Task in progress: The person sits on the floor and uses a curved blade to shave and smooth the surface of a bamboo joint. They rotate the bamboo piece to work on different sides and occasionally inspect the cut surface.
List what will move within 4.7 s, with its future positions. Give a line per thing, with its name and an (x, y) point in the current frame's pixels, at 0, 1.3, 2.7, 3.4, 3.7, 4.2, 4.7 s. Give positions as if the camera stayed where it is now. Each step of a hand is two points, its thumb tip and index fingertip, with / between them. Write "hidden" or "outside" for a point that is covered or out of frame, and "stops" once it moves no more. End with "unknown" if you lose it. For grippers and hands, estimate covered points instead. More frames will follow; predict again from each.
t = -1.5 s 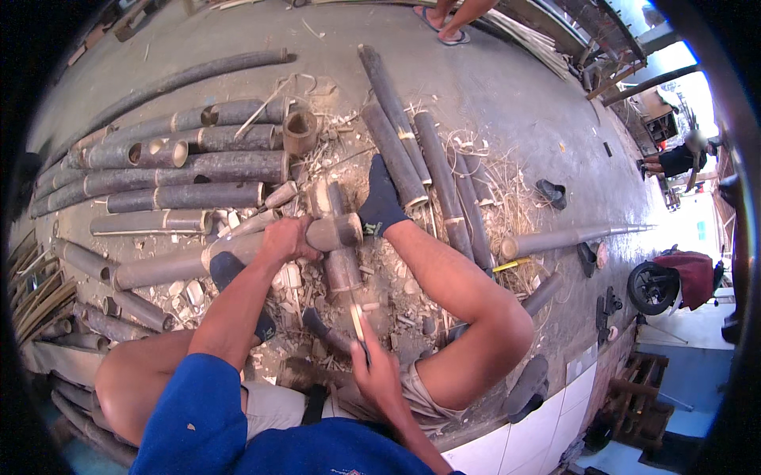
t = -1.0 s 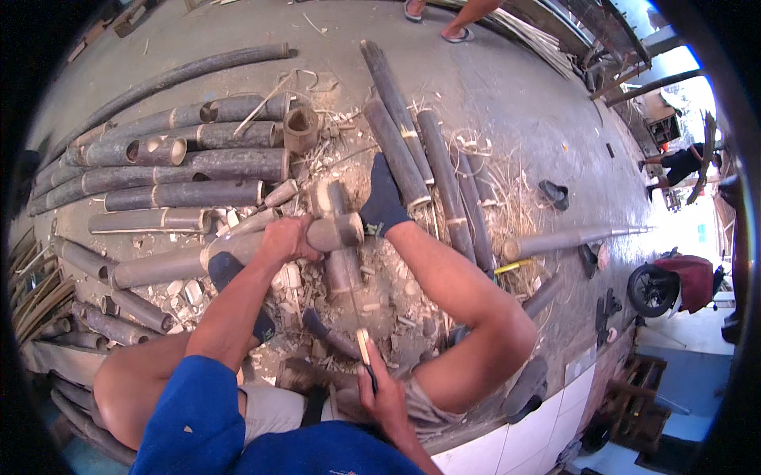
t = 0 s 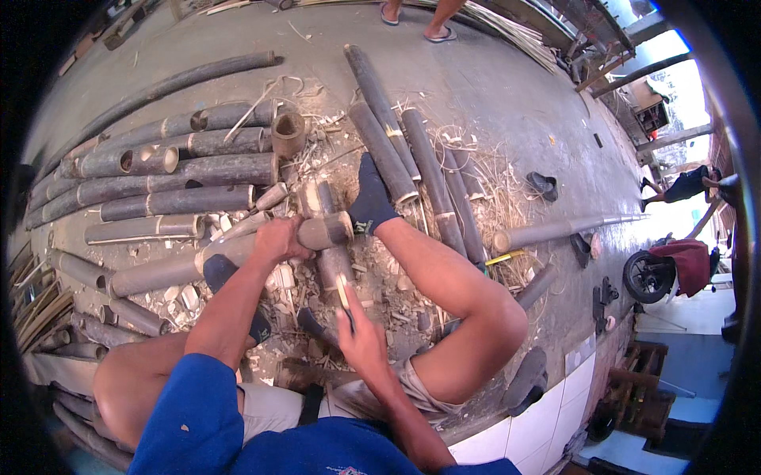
hand saw with wooden handle: (338, 261) (331, 242) (544, 299) (490, 298) (468, 328) (455, 336) (486, 297)
long light-brown bamboo tube: (231, 253) (228, 253) (226, 268) (232, 264) (243, 264) (243, 263) (218, 267)
left hand: (308, 257)/(302, 222) (306, 258)/(304, 223) (309, 273)/(300, 239) (303, 275)/(293, 236) (295, 272)/(284, 233) (292, 266)/(280, 229) (309, 272)/(292, 238)
right hand: (345, 325)/(352, 299) (342, 323)/(350, 299) (535, 370)/(551, 360) (421, 358)/(445, 347) (417, 369)/(446, 357) (410, 376)/(433, 360) (453, 368)/(469, 363)

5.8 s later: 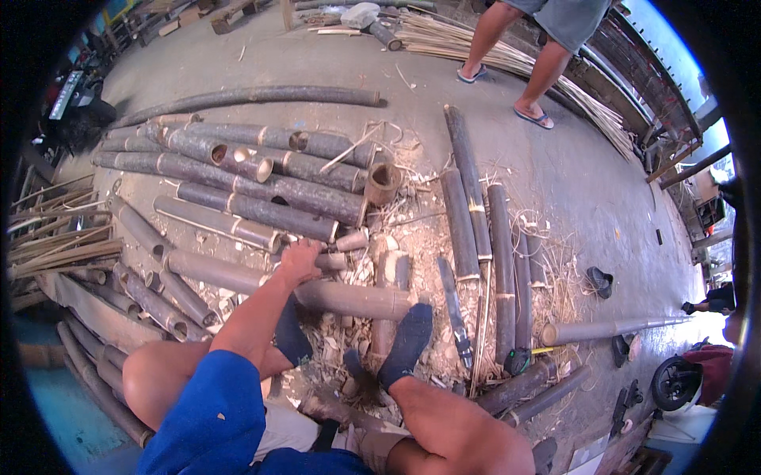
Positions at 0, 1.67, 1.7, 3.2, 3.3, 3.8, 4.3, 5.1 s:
curved gouge chisel with wooden handle: (315, 260) (379, 164) (379, 163) (453, 316) (453, 316) (451, 311) (449, 310) (444, 311)
thick dark-brown bamboo mallet: (514, 392) (500, 403) (500, 403) (560, 359) (586, 361) (627, 379) (641, 390) (558, 351)
left hand: (317, 273)/(315, 247) (398, 160)/(381, 153) (398, 157)/(381, 151) (466, 331)/(458, 310) (464, 329)/(459, 308) (458, 323)/(453, 306) (455, 323)/(450, 306) (451, 325)/(445, 309)
right hand: (470, 420)/(488, 421) (471, 410)/(482, 423) (471, 410)/(482, 422) (491, 418)/(532, 407) (517, 411)/(554, 400) (584, 410)/(593, 384) (605, 414)/(607, 391) (532, 399)/(564, 381)

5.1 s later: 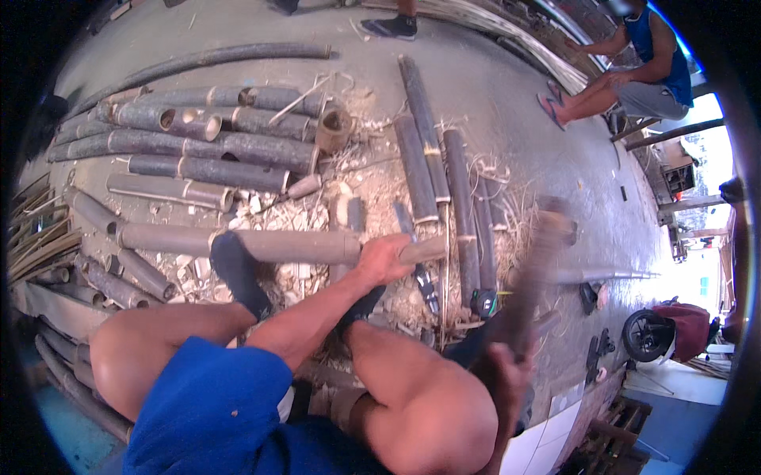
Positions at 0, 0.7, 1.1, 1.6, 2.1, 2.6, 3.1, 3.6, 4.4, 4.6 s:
curved gouge chisel with wooden handle: (404, 254) (401, 244) (398, 246) (363, 232) (358, 230) (352, 201) (238, 166) (302, 101) (260, 208) (271, 224)
thick dark-brown bamboo mallet: (527, 291) (560, 294) (462, 273) (457, 280) (430, 304) (416, 293) (416, 293) (416, 293) (504, 248) (490, 229)
left hand: (412, 268)/(405, 252) (410, 256)/(404, 242) (406, 257)/(399, 245) (377, 233)/(370, 221) (379, 232)/(368, 211) (370, 206)/(349, 187) (235, 149)/(236, 154) (311, 89)/(306, 93) (267, 189)/(268, 194) (276, 207)/(279, 213)
right hand: (505, 341)/(536, 322) (522, 344)/(536, 334) (458, 336)/(472, 316) (438, 341)/(457, 317) (441, 339)/(466, 310) (399, 362)/(412, 321) (369, 371)/(365, 314) (395, 341)/(409, 312) (444, 322)/(478, 301) (439, 316)/(472, 286)

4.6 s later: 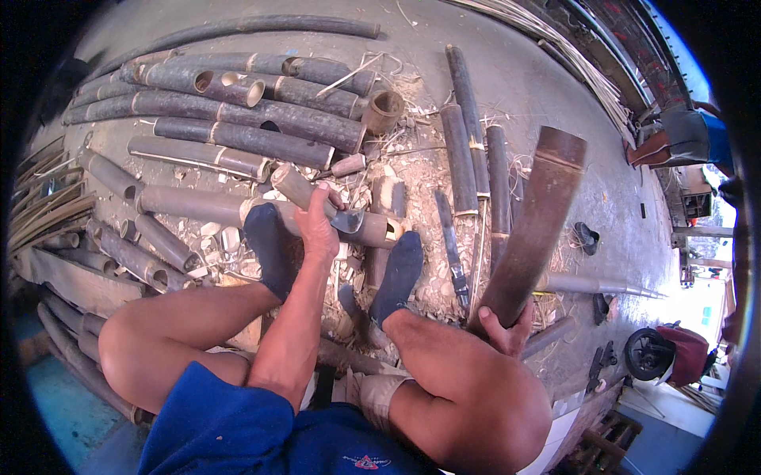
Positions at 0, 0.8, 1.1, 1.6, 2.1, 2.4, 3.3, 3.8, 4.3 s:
curved gouge chisel with wooden handle: (315, 201) (330, 207) (339, 210) (341, 214) (341, 214) (345, 209) (350, 209) (352, 212) (355, 213)
thick dark-brown bamboo mallet: (533, 232) (506, 237) (497, 218) (290, 165) (282, 163) (166, 7) (304, 153) (323, 166) (329, 170)
left hand: (322, 184)/(324, 190) (340, 193)/(343, 199) (354, 200)/(353, 205) (356, 202)/(355, 201) (358, 202)/(353, 201) (359, 201)/(359, 207) (361, 199)/(359, 199) (365, 201)/(361, 196) (367, 201)/(362, 196)
right hand: (482, 311)/(511, 285) (454, 324)/(488, 296) (460, 310)/(499, 271) (388, 235)/(378, 122) (363, 238)/(344, 128) (258, 122)/outside (390, 208)/(354, 115) (398, 222)/(363, 134) (395, 224)/(354, 139)

